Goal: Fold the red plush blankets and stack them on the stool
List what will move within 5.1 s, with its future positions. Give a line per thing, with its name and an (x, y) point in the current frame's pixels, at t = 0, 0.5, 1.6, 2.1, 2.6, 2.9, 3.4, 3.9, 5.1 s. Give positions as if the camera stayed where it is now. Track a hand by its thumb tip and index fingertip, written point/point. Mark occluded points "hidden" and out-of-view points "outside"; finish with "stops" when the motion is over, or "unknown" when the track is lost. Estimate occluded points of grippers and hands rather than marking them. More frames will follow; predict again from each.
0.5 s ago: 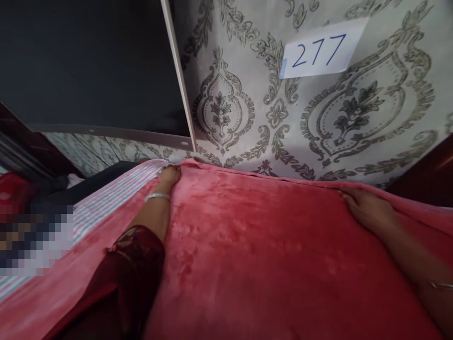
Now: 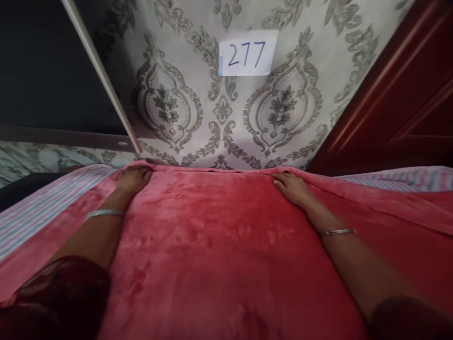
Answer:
red plush blanket with striped backing: (234, 255) (238, 245) (261, 244) (262, 241) (271, 246) (273, 247) (276, 249) (271, 248) (257, 244)
left hand: (153, 172)/(154, 171) (194, 180)/(194, 183) (292, 208)/(287, 194) (292, 207)/(286, 193) (292, 207)/(287, 193) (291, 206)/(285, 193) (292, 207)/(287, 194) stops
right hand: (276, 180)/(271, 175) (298, 194)/(292, 184) outside outside outside outside outside outside (438, 159)/(431, 153)

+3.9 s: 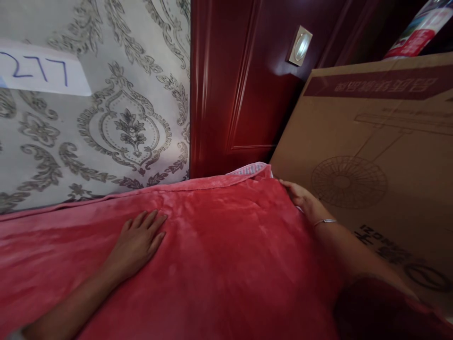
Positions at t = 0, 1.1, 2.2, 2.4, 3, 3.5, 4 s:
red plush blanket with striped backing: (163, 279) (158, 279) (162, 277) (159, 277) (158, 277) (156, 278) (153, 274)
right hand: (276, 184)/(268, 188) (255, 165)/(254, 161) (285, 201)/(286, 201) (295, 209)/(295, 212) unknown

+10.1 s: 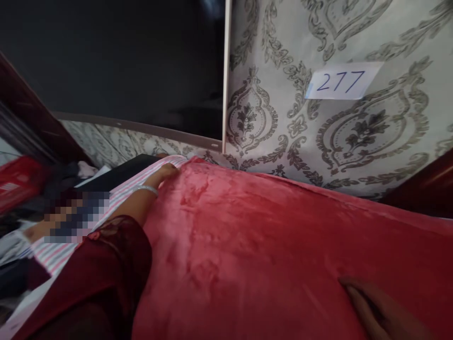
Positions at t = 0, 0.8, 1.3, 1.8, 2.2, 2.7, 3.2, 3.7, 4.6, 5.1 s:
red plush blanket with striped backing: (301, 264) (311, 277) (317, 284) (323, 289) (329, 302) (330, 323) (328, 329) (312, 307) (346, 320) (361, 318)
left hand: (180, 169)/(177, 172) (153, 198)/(150, 202) (138, 205)/(138, 207) (129, 215)/(130, 217) (104, 250)/(103, 255) (62, 275)/(73, 263) (207, 260)/(209, 229) (229, 255)/(225, 224) outside outside
right hand: (351, 292)/(339, 284) (346, 287)/(335, 275) (345, 286)/(334, 273) (346, 287)/(334, 272) (345, 286)/(334, 273) outside/(356, 306) outside outside unknown

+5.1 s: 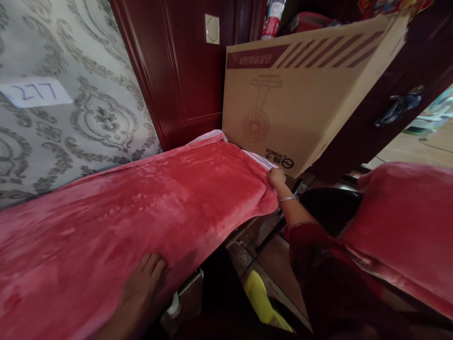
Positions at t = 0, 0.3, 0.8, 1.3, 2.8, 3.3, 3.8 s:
red plush blanket with striped backing: (124, 227) (122, 228) (120, 234) (122, 234) (159, 209) (158, 207) (163, 210)
left hand: (164, 268)/(167, 269) (157, 268)/(163, 270) (153, 288)/(161, 286) (155, 224)/(162, 222) (147, 170)/(143, 167) (149, 168)/(150, 166) (150, 171)/(149, 167)

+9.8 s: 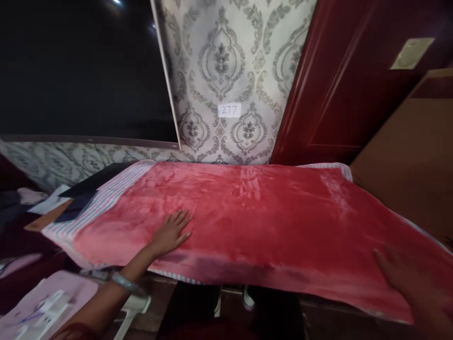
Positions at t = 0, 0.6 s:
left hand: (189, 233)/(193, 217) (114, 234)/(111, 227)

